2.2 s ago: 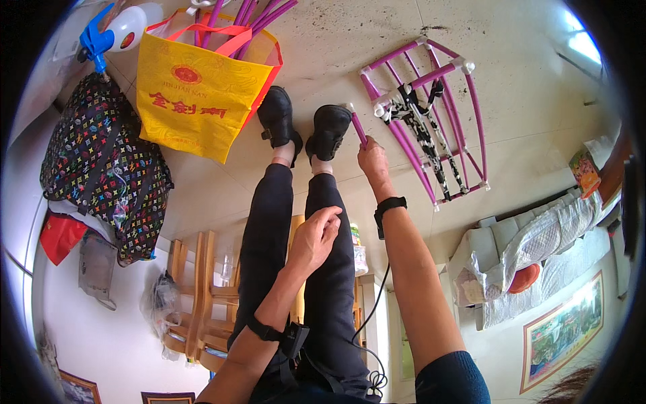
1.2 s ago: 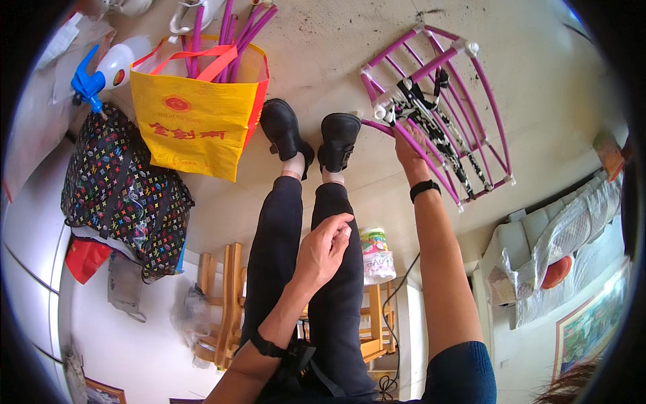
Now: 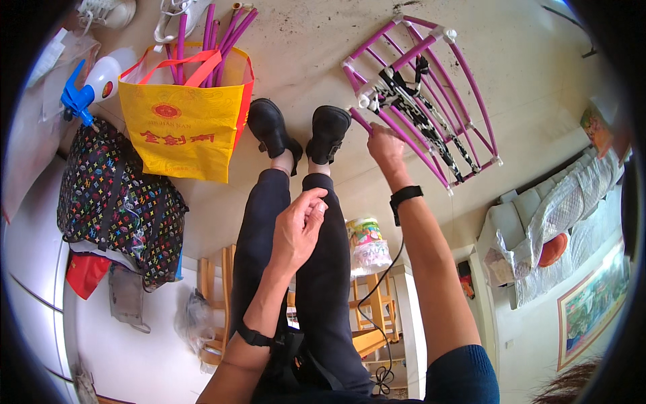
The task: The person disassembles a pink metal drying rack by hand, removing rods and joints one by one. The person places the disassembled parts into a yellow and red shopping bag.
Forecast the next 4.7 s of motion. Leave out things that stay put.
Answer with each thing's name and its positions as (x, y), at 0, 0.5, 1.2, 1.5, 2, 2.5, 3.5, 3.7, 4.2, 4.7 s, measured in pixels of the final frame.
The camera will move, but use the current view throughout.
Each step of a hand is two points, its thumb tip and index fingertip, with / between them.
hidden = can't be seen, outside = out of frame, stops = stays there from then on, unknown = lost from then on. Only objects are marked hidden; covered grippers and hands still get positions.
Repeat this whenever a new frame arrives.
pink rod with white joint: (364, 124) (352, 138) (367, 140) (373, 130) (286, 66) (154, 102) hidden hidden hidden hidden
pink metal drying rack: (422, 98) (422, 98) (422, 98) (422, 98) (422, 98) (422, 98) (418, 118) (420, 119) (426, 133) (415, 117)
yellow and red shopping bag: (184, 121) (184, 121) (184, 121) (184, 121) (187, 133) (172, 137) (198, 131) stops
black and white cloth strip: (416, 111) (416, 111) (416, 111) (416, 111) (416, 111) (416, 111) (413, 136) (414, 138) (417, 147) (397, 129)
left hand: (324, 206)/(324, 194) (325, 202)/(324, 190) (332, 205)/(331, 192) (324, 212)/(324, 199) (212, 97)/(196, 87) (144, 200)/(138, 188) (331, 152)/(333, 140) (334, 133)/(333, 122) (371, 119)/(392, 108) (355, 104)/(350, 98)
right hand: (371, 134)/(371, 128) (345, 146)/(347, 138) (367, 154)/(362, 138) (370, 140)/(376, 128) (319, 85)/(316, 76) (195, 122)/(182, 109) (386, 100)/(395, 92) (389, 93)/(388, 90) (388, 147)/(393, 139) (431, 155)/(423, 157)

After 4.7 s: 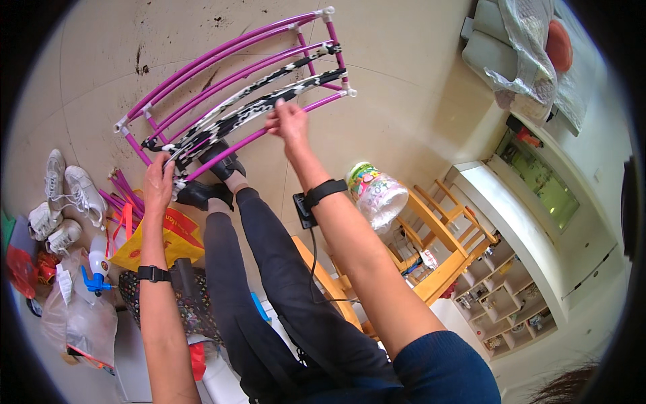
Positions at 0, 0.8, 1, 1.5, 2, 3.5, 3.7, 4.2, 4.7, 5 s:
pink metal drying rack: (237, 93) (219, 101) (221, 102) (217, 112) stops
black and white cloth strip: (242, 113) (231, 118) (230, 121) (220, 125) (220, 125) (226, 125) (232, 123) stops
left hand: (171, 163)/(169, 160) (153, 171)/(151, 162) (158, 160)/(153, 145) (196, 187)/(195, 180) (166, 176)/(155, 166) (150, 164)/(145, 164) (143, 138)/(139, 145) (148, 150)/(143, 146) (143, 151)/(140, 148) (142, 152)/(142, 147)
right hand: (275, 102)/(274, 109) (318, 74)/(320, 69) (300, 94)/(302, 86) (499, 248)/(456, 295) (428, 338)/(446, 345) (177, 171)/(180, 170) (177, 155)/(174, 151) (148, 144)/(150, 140) stops

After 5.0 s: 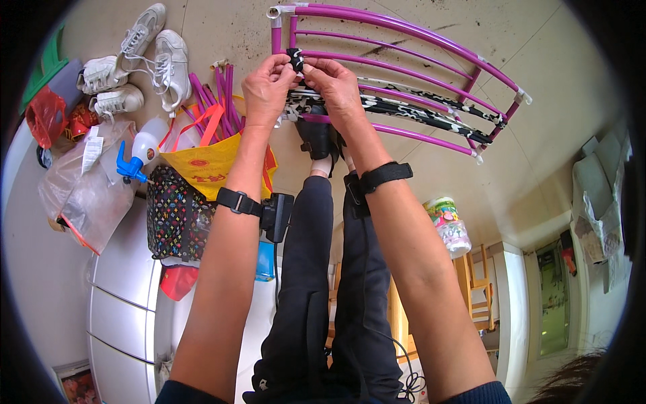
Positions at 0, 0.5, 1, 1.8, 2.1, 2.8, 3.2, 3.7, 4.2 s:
black and white cloth strip: (396, 105) (399, 108) (396, 106) (396, 104) (402, 108) (412, 111) (413, 112) (413, 111) (399, 110)
left hand: (290, 65)/(291, 59) (295, 69)/(290, 62) (299, 66)/(294, 62) (291, 53)/(291, 44) (291, 51)/(290, 43) (284, 52)/(287, 48) (288, 57)/(294, 46) (285, 56)/(297, 38) (286, 63)/(287, 58)
right hand: (304, 66)/(303, 61) (304, 60)/(300, 62) (312, 66)/(312, 63) (301, 56)/(309, 51) (304, 47)/(313, 47) (311, 46)/(318, 50) (302, 50)/(306, 58) (310, 50)/(313, 60) (308, 85)/(314, 72)

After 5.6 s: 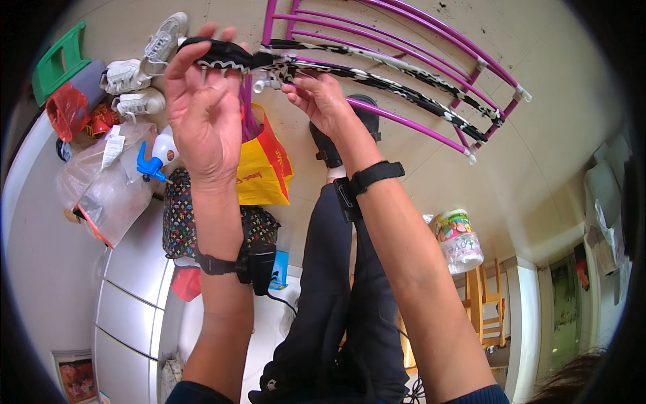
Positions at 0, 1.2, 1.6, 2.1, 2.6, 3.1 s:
pink metal drying rack: (396, 69) (343, 91) (209, 149) (260, 141) (364, 120) (322, 154)
black and white cloth strip: (348, 74) (337, 125) (371, 205) (390, 190) (454, 196) (385, 181)
left hand: (217, 87)/(196, 44) (215, 134)/(236, 129) (281, 275)/(296, 197) (341, 260)/(347, 170) (433, 226)/(433, 149) (316, 257)/(341, 163)
right hand: (297, 80)/(291, 75) (444, 250)/(451, 222) (312, 248)/(320, 218) (368, 240)/(370, 211) (460, 234)/(450, 213) (401, 209)/(406, 175)

